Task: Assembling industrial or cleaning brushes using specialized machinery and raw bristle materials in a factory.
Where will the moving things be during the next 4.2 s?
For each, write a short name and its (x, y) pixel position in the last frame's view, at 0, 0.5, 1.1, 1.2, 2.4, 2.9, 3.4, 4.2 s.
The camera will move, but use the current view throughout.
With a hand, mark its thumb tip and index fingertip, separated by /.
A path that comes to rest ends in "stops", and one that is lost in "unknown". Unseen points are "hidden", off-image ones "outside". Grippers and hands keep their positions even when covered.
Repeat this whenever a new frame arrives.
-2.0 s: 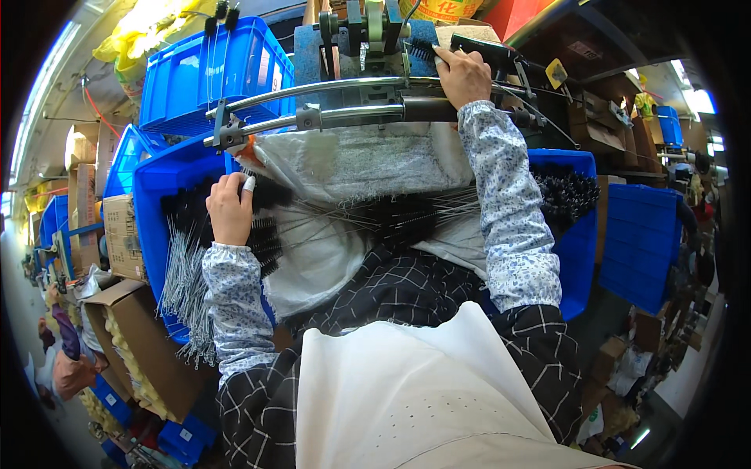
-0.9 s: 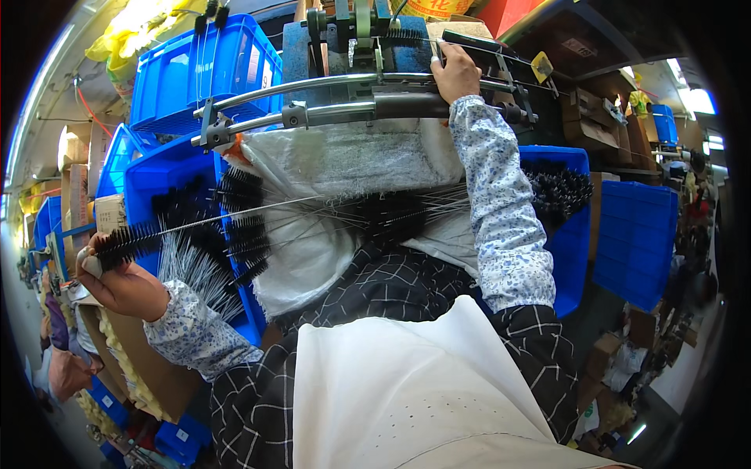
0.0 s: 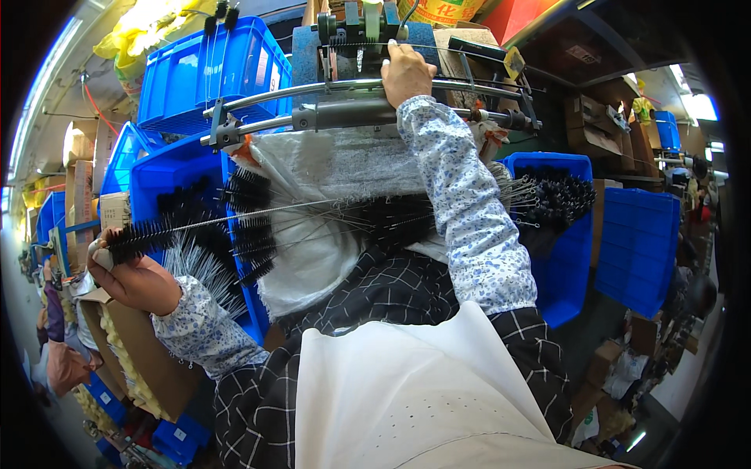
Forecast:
black bristle wire brush: (358, 49) (426, 44) hidden hidden hidden hidden hidden hidden
black bristle wire brush: (141, 239) (187, 200) (349, 164) (380, 104) (418, 45) (389, 47) (351, 45) (448, 56)
black bristle wire brush: hidden hidden hidden hidden (138, 237) (139, 239) (152, 227) (223, 162)
left hand: (103, 258)/(94, 242) (135, 209)/(137, 195) (303, 160)/(307, 153) (261, 171)/(257, 157) (99, 252)/(100, 238) (99, 261)/(96, 247) (108, 245)/(106, 230) (173, 169)/(177, 160)
right hand: (392, 60)/(394, 51) (467, 52)/(469, 42) (383, 167)/(375, 153) (396, 114)/(392, 100) (450, 67)/(457, 48) (427, 63)/(432, 46) (392, 57)/(392, 48) (490, 76)/(486, 69)

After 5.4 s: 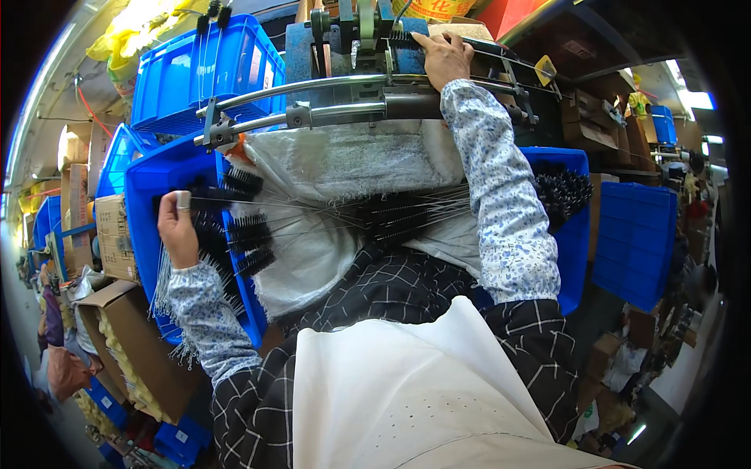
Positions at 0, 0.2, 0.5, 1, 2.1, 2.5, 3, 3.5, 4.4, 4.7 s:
black bristle wire brush: (406, 40) (415, 42) (396, 40) (360, 43) hidden hidden hidden hidden hidden hidden
black bristle wire brush: (211, 198) (163, 211) (111, 248) (115, 258) (292, 156) (413, 53) (405, 45) (408, 39) (344, 46) (397, 39)
black bristle wire brush: hidden hidden hidden hidden hidden (251, 222) (234, 217) (119, 247) (139, 239) (143, 238)
left hand: (181, 196)/(184, 197) (121, 223)/(122, 215) (80, 265)/(75, 256) (98, 263)/(82, 261) (246, 149)/(253, 142) (225, 206)/(210, 194) (202, 216)/(201, 213) (89, 271)/(86, 256) (115, 253)/(98, 246) (115, 253)/(103, 242)
right hand: (432, 50)/(417, 36) (434, 56)/(437, 38) (430, 60)/(436, 43) (398, 57)/(401, 42) (454, 137)/(447, 117) (430, 65)/(428, 53) (423, 53)/(417, 41) (439, 62)/(449, 44) (381, 54)/(384, 49) (429, 58)/(434, 43)

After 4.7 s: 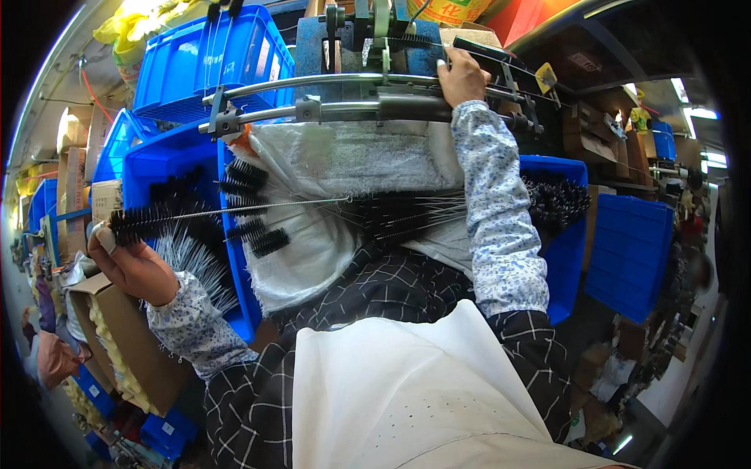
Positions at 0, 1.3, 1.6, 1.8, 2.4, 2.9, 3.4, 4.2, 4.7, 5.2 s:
black bristle wire brush: (143, 223) (419, 49) (416, 46) (418, 41) (400, 45) (365, 41) (420, 43) hidden hidden hidden
black bristle wire brush: (270, 242) (272, 241) (244, 232) (205, 240) (156, 254) (159, 250) (161, 241) (404, 149) (423, 49) (419, 48)
left hand: (112, 236)/(101, 225) (253, 250)/(248, 248) (216, 240)/(215, 240) (171, 248)/(167, 236) (119, 267)/(112, 252) (117, 264)/(112, 247) (117, 255)/(117, 242) (371, 174)/(359, 142) (374, 427)/(399, 393) (334, 380)/(365, 334)
right hand: (441, 63)/(447, 48) (435, 57)/(433, 47) (436, 55)/(428, 43) (444, 52)/(429, 36) (438, 65)/(445, 49) (399, 58)/(402, 46) (451, 64)/(455, 51) (429, 150)/(411, 142) (436, 55)/(438, 42) (434, 52)/(436, 40)

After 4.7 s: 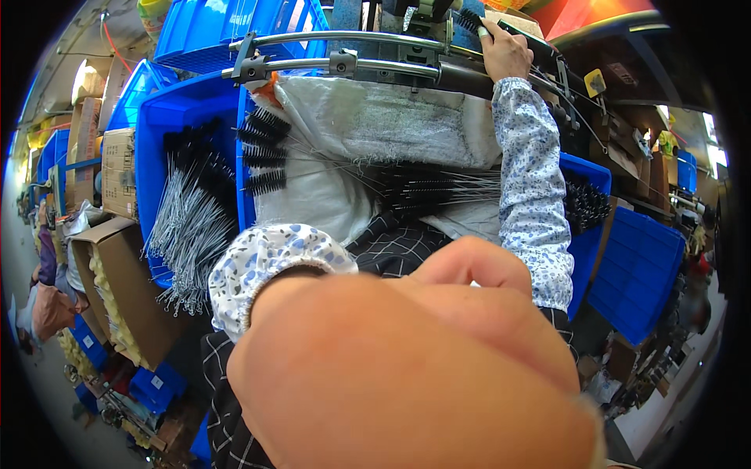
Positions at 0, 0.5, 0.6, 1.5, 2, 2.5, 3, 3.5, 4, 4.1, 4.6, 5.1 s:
black bristle wire brush: (472, 22) (469, 20) (467, 18) (460, 15) (431, 12) (427, 8) (476, 19) hidden hidden hidden hidden hidden
black bristle wire brush: (266, 183) (266, 183) (266, 183) (266, 183) (266, 183) (266, 183) (266, 183) (231, 149) (409, 57) (478, 32) (465, 22) (471, 18)
black bristle wire brush: hidden hidden hidden hidden hidden hidden hidden (266, 154) (266, 154) (266, 154) (265, 158) (172, 167)
left hand: (434, 441)/(467, 393) (384, 374)/(440, 307) (379, 375)/(432, 300) (378, 360)/(471, 203) (327, 327)/(413, 138) (301, 328)/(393, 102) (249, 169)/(232, 156) (193, 186)/(180, 186) (239, 159)/(219, 141) (230, 152)/(216, 143) (237, 156)/(238, 164) (126, 176)/(130, 168)
right hand: (482, 32)/(484, 20) (480, 29)/(482, 18) (479, 29)/(481, 15) (490, 41)/(497, 27) (465, 32)/(473, 17) (450, 29)/(459, 13) (524, 33)/(528, 24) (507, 139)/(496, 112) (439, 86)/(429, 69) (494, 48)/(495, 36) (481, 35)/(479, 23) (502, 48)/(512, 34)

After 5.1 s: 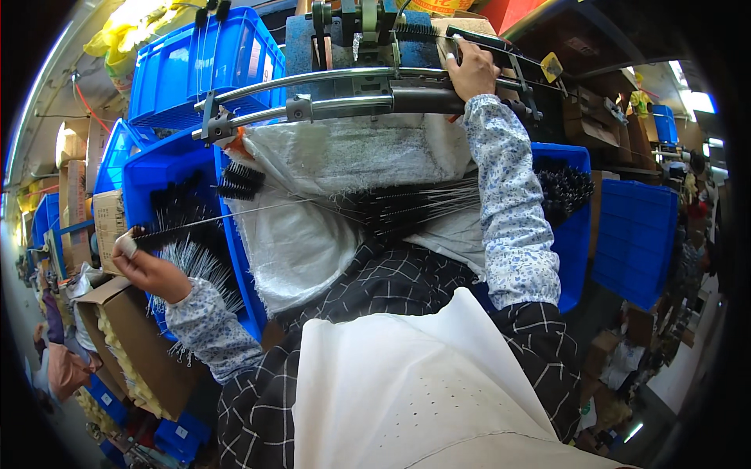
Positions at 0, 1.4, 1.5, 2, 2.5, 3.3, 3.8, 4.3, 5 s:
black bristle wire brush: (417, 33) (384, 34) (407, 34) (444, 60) hidden hidden hidden hidden hidden
black bristle wire brush: (162, 236) (172, 228) (170, 226) (250, 176) (405, 46) (404, 33) (395, 34) (354, 38) (412, 34)
black bristle wire brush: (238, 190) (238, 190) (238, 190) (241, 189) (243, 188) (199, 194) (136, 246) (139, 249) (148, 234)
left hand: (123, 246)/(125, 237) (130, 244)/(132, 229) (129, 242)/(131, 229) (207, 171)/(212, 163) (217, 167)/(215, 163) (168, 189)/(170, 192) (95, 266)/(95, 252) (95, 269)/(98, 257) (112, 247)/(108, 237)
right hand: (451, 56)/(459, 39) (421, 53)/(426, 37) (436, 53)/(440, 39) (494, 77)/(488, 72) (423, 61)/(422, 48) (437, 43)/(417, 27) (429, 52)/(434, 35) (395, 49)/(398, 36) (452, 41)/(454, 34)

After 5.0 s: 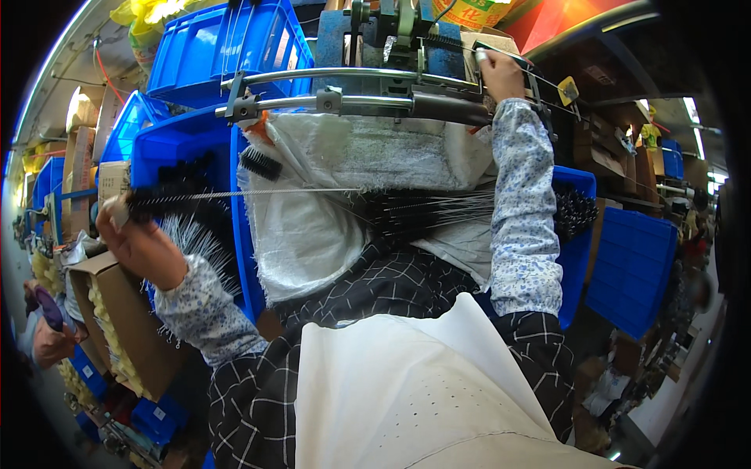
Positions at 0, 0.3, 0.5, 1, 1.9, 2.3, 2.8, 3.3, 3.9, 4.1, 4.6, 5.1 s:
black bristle wire brush: (444, 43) (478, 65) hidden hidden hidden hidden hidden hidden hidden hidden hidden hidden
black bristle wire brush: (158, 203) (252, 146) (322, 131) (441, 49) (436, 43) (438, 42) (405, 40) (401, 41) (470, 55) (433, 143) hidden hidden
black bristle wire brush: (262, 163) (262, 163) (261, 163) (259, 164) (189, 179) (184, 182) (174, 193) (189, 183) (272, 144) (343, 140) (448, 51) (440, 43)
left hand: (117, 212)/(114, 201) (197, 139)/(201, 131) (275, 121)/(279, 120) (230, 144)/(221, 145) (148, 179)/(155, 173) (140, 184)/(147, 178) (126, 199)/(135, 190) (143, 183)/(152, 175) (228, 136)/(232, 127) (303, 126)/(308, 126) (290, 195)/(281, 183) (286, 198)/(277, 184)
right hand: (482, 56)/(485, 49) (527, 85)/(520, 77) (482, 135)/(472, 122) (457, 64)/(457, 50) (457, 52)/(450, 35) (467, 66)/(475, 50) (440, 60)/(446, 43) (437, 58)/(441, 44) (512, 69)/(506, 63) (482, 137)/(472, 124) (466, 65)/(465, 53) (461, 54)/(452, 38)

